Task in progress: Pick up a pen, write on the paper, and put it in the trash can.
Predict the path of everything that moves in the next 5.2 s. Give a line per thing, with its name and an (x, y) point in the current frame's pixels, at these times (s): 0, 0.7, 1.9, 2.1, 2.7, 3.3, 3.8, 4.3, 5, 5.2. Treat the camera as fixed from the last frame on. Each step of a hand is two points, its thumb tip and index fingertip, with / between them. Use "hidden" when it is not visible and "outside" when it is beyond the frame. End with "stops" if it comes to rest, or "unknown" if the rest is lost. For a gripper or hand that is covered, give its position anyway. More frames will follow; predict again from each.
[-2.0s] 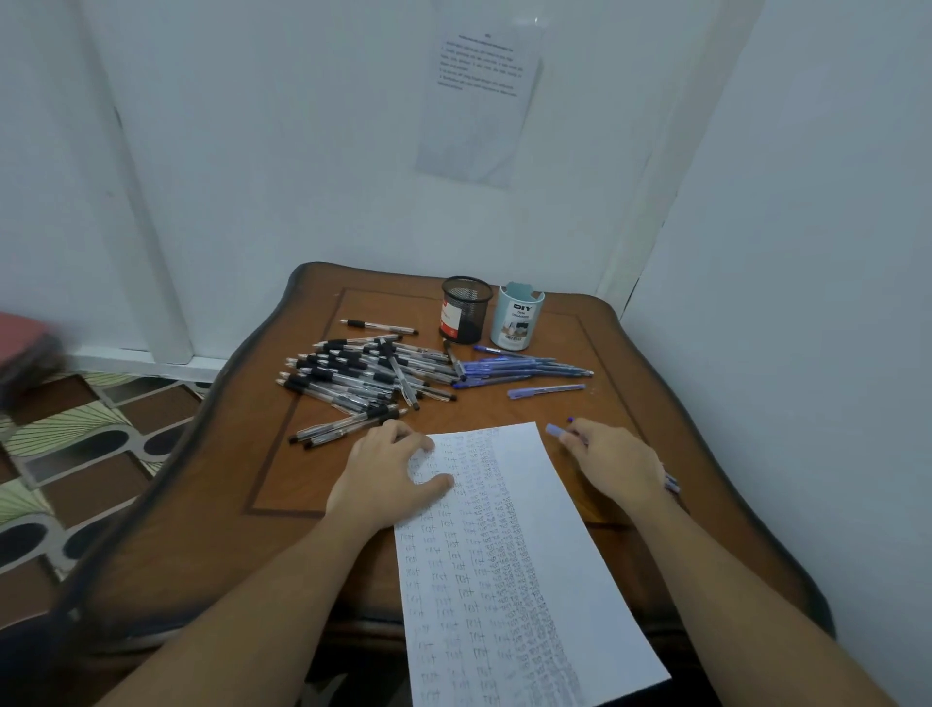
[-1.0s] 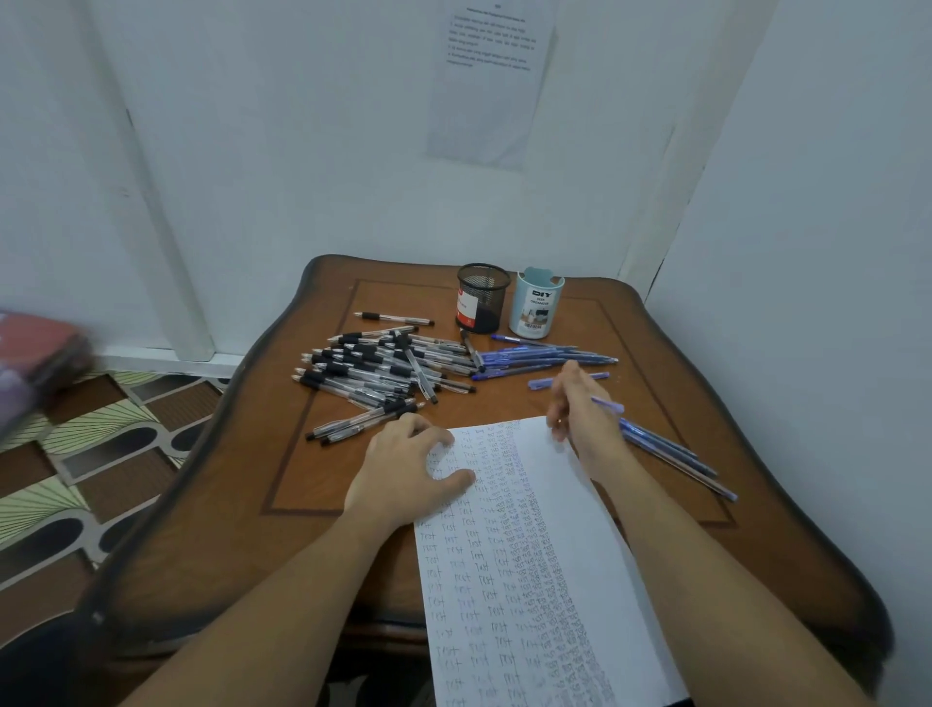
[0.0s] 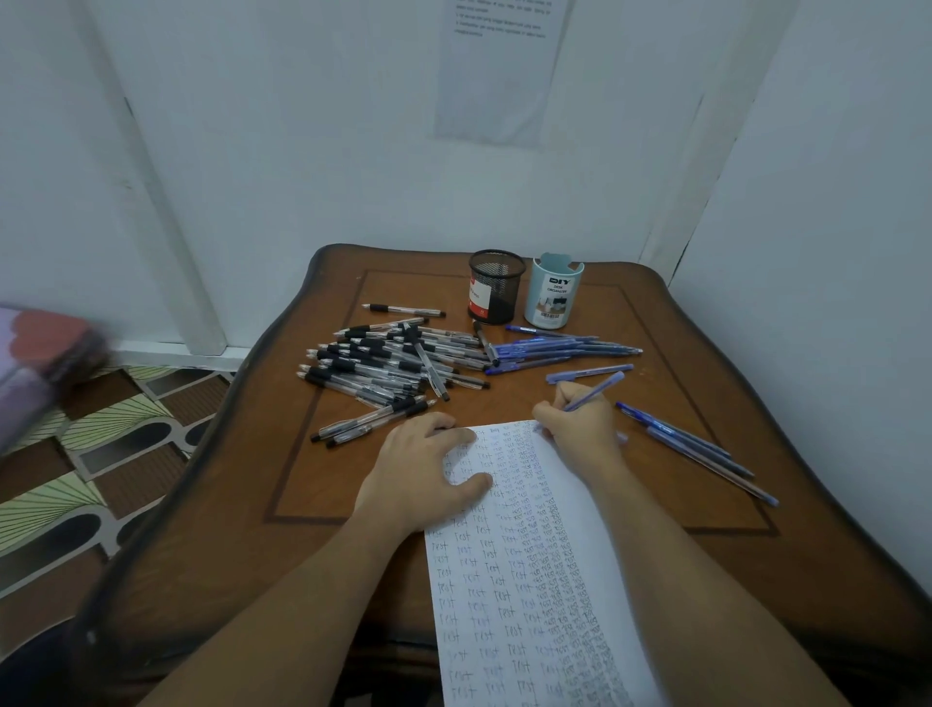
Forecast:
light blue ballpoint pen: (588, 395) (589, 395) (604, 392) (608, 385) (636, 438) (536, 478) (582, 429) (573, 440) (526, 445) (523, 447)
light blue pen cap: (620, 437) (620, 437) hidden hidden (607, 434) (492, 454) (479, 445) (468, 430) (476, 440) (475, 444)
left hand: (490, 466)/(475, 423) (489, 468)/(476, 425) (489, 469)/(477, 426) (490, 467)/(475, 422) (490, 466)/(475, 422) (485, 454)/(485, 421) (468, 436)/(473, 421) (455, 421)/(457, 409) (460, 436)/(467, 422) (458, 434)/(463, 436)
right hand: (540, 415)/(549, 420) (543, 412)/(553, 418) (552, 384)/(558, 406) (569, 349)/(557, 376) (597, 433)/(601, 424) (513, 454)/(502, 449) (547, 424)/(526, 423) (545, 428)/(545, 437) (527, 429)/(514, 460) (514, 429)/(507, 461)

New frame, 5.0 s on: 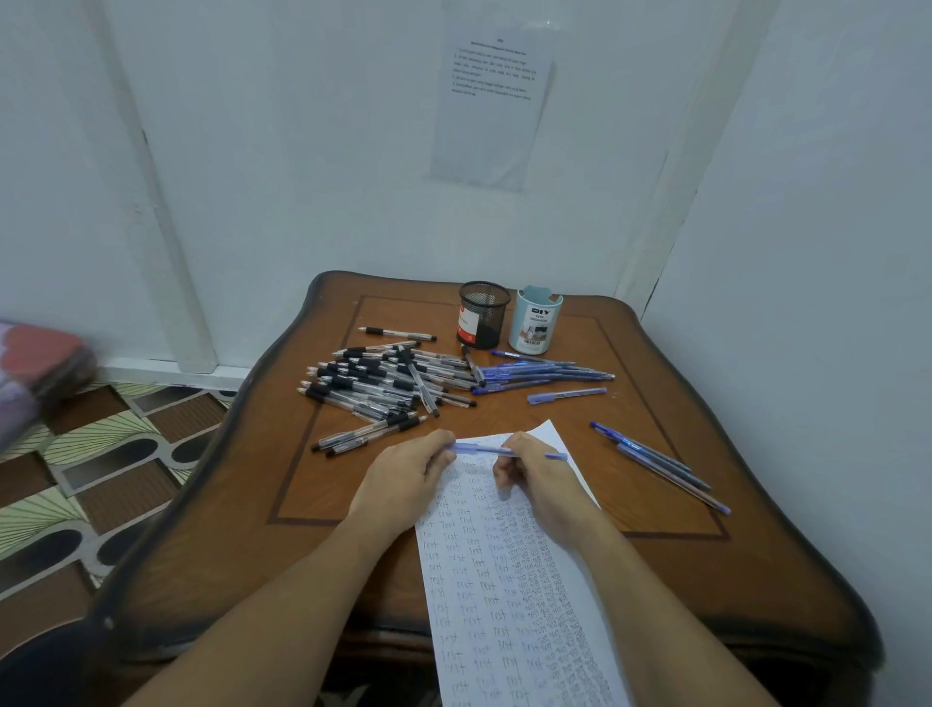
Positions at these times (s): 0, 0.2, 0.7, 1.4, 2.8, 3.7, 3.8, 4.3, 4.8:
light blue ballpoint pen: (508, 452) (506, 454) (586, 410) (650, 448) (663, 453) stops
light blue pen cap: (465, 448) (464, 451) (564, 403) (623, 432) stops
light blue ballpoint pen: (568, 395) (568, 395) (568, 395) (568, 395) (640, 464) (584, 416) (569, 412) stops
light blue pen cap: (542, 398) (542, 398) (542, 398) (542, 398) (583, 443) (589, 446) stops
left hand: (449, 446)/(455, 435) (448, 445)/(452, 447) (475, 474)/(460, 442) (479, 480)/(459, 439) stops
right hand: (509, 442)/(498, 469) (498, 441)/(491, 469) (606, 414)/(594, 415) (669, 442)/(658, 444) (581, 438)/(601, 450) (563, 390)/(537, 416) (540, 400)/(527, 409) (522, 428)/(535, 433) (523, 429)/(534, 432)

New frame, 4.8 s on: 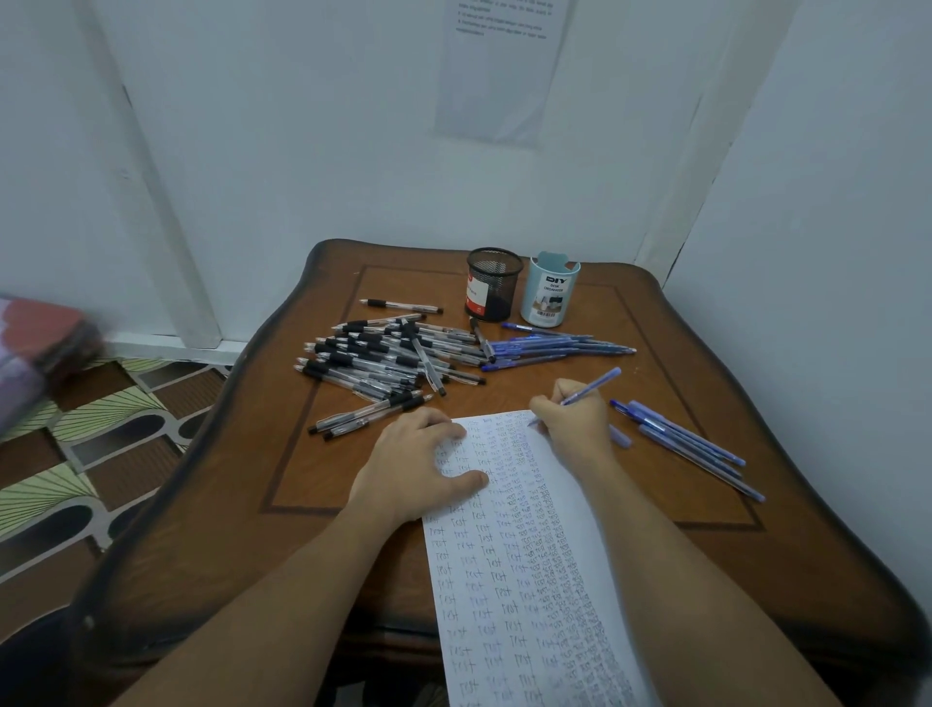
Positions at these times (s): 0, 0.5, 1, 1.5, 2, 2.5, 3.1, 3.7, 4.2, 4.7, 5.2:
light blue ballpoint pen: (581, 394) (580, 393) (580, 393) (596, 390) (621, 399) (593, 434) (539, 466) (557, 437) (521, 432) (529, 421) (688, 409)
light blue pen cap: (619, 436) (619, 436) (619, 436) (619, 436) (619, 436) (549, 423) (485, 458) (476, 438) (471, 436) (492, 417) (663, 396)
left hand: (488, 467)/(467, 423) (488, 468)/(469, 424) (487, 467)/(468, 425) (487, 468)/(468, 425) (487, 465)/(468, 421) (481, 451)/(470, 410) (471, 446)/(480, 434) (463, 432)/(468, 421) (459, 434)/(467, 423) (465, 447)/(462, 410) (487, 462)/(469, 425)
right hand: (537, 409)/(548, 413) (538, 408)/(549, 412) (541, 408)/(554, 412) (551, 388)/(559, 400) (588, 393)/(590, 391) (551, 427)/(550, 406) (488, 457)/(509, 446) (522, 429)/(534, 436) (531, 419)/(524, 445) (546, 417)/(547, 421) (709, 417)/(694, 414)

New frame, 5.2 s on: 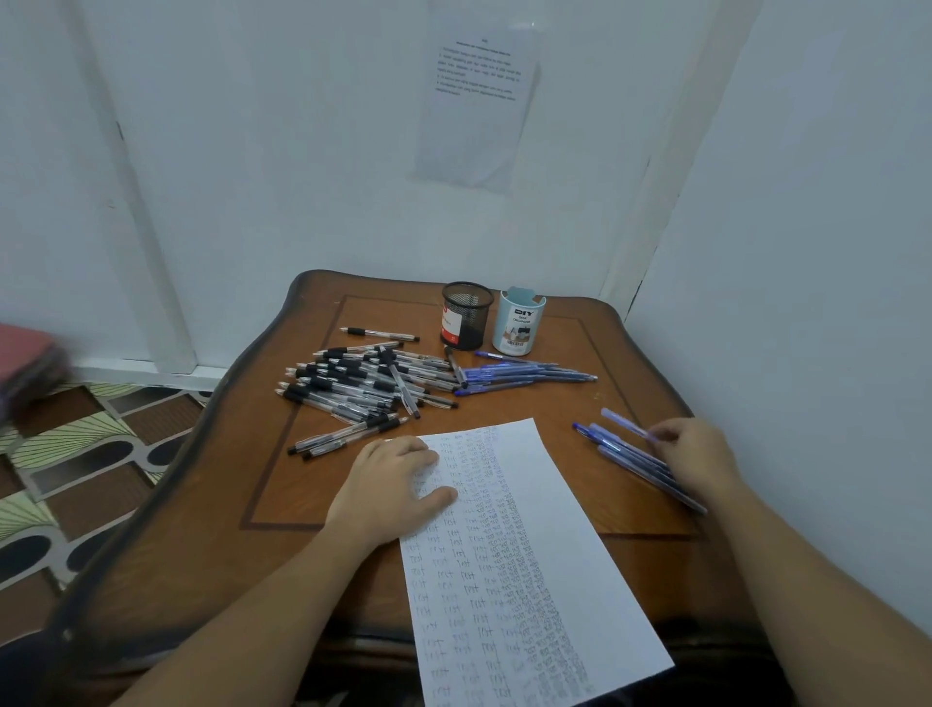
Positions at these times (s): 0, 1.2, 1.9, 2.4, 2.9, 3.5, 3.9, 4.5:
dark blue retractable pen: (498, 385) (513, 360) (549, 401) (546, 419) stops
right hand: (659, 438)/(646, 436) (510, 362)/(514, 368) (568, 371)/(518, 395) (496, 430)/(508, 436) (500, 435)/(519, 437) stops

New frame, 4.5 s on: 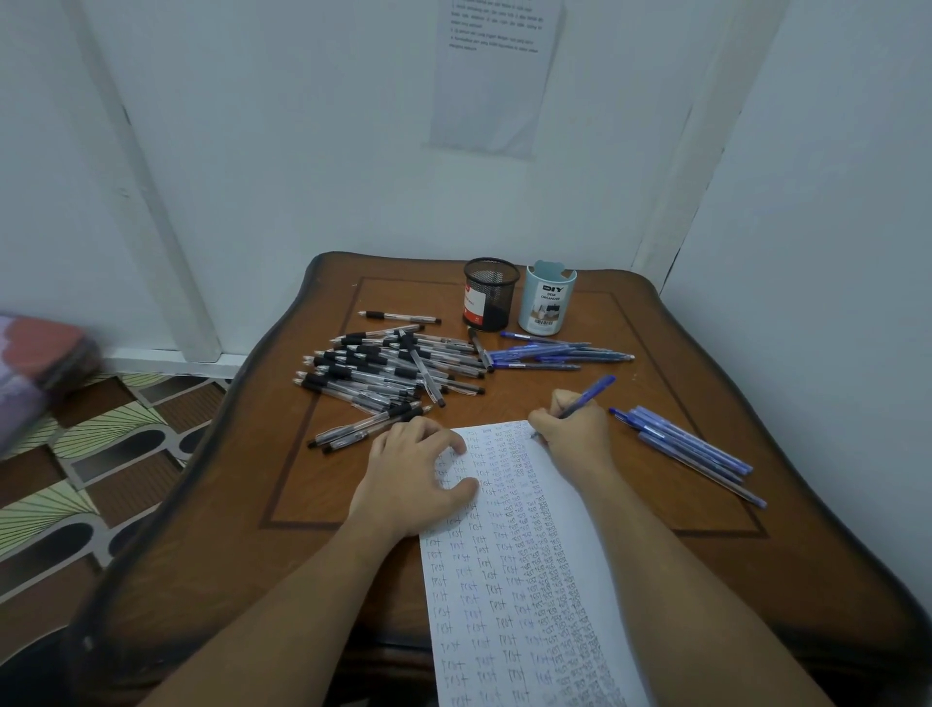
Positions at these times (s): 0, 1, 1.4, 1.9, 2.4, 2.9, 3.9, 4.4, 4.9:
dark blue retractable pen: (578, 401) (683, 398) (685, 427) (705, 437) stops
dark blue retractable pen: (542, 353) (542, 353) (542, 353) (542, 353) (556, 346) (594, 363) (590, 408) (578, 407) (578, 406)
right hand: (538, 419)/(555, 425) (692, 401)/(677, 399) (691, 417)/(680, 420) (561, 389)/(542, 354) (570, 362)/(556, 348) (564, 338)/(591, 386) (535, 419)/(554, 428) stops

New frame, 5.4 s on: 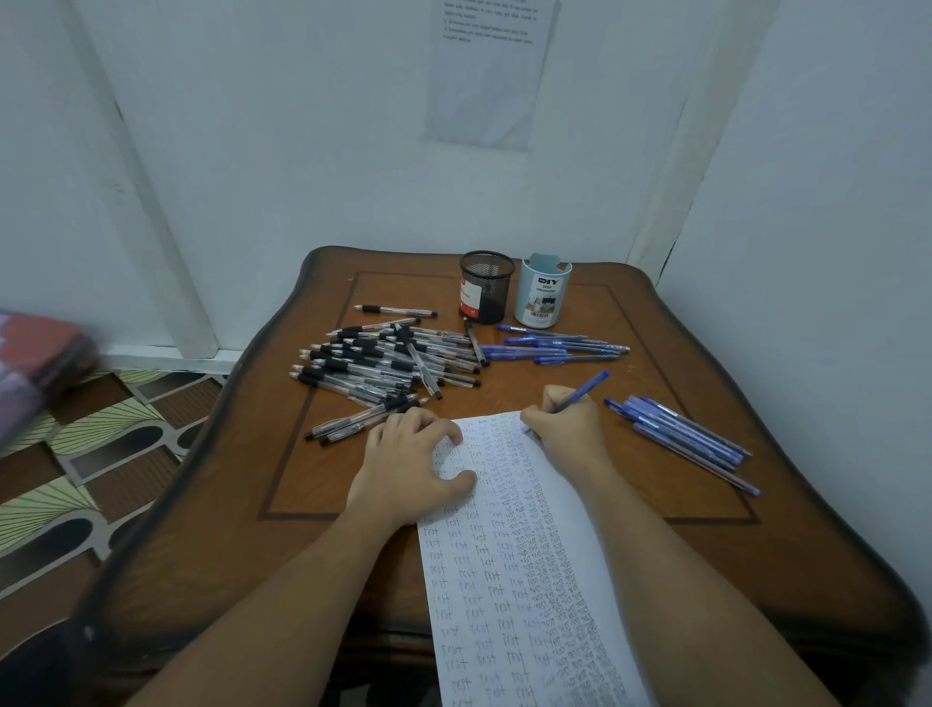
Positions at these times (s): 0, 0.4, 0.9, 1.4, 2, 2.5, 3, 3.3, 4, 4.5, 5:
dark blue retractable pen: (572, 398) (578, 397) (615, 389) (611, 395) (675, 416) (694, 426) stops
dark blue retractable pen: (575, 359) (575, 359) (575, 359) (575, 359) (575, 359) (575, 359) (554, 325) (583, 330) (600, 398) (577, 401) (572, 400)
right hand: (531, 416)/(547, 422) (533, 414)/(552, 419) (567, 374)/(565, 395) (605, 370)/(585, 382) (673, 405)/(663, 395) (586, 374)/(566, 348) (556, 331)/(551, 333) (543, 308)/(571, 358) (530, 381)/(541, 399) (526, 419)/(544, 424) (527, 423)/(544, 426)

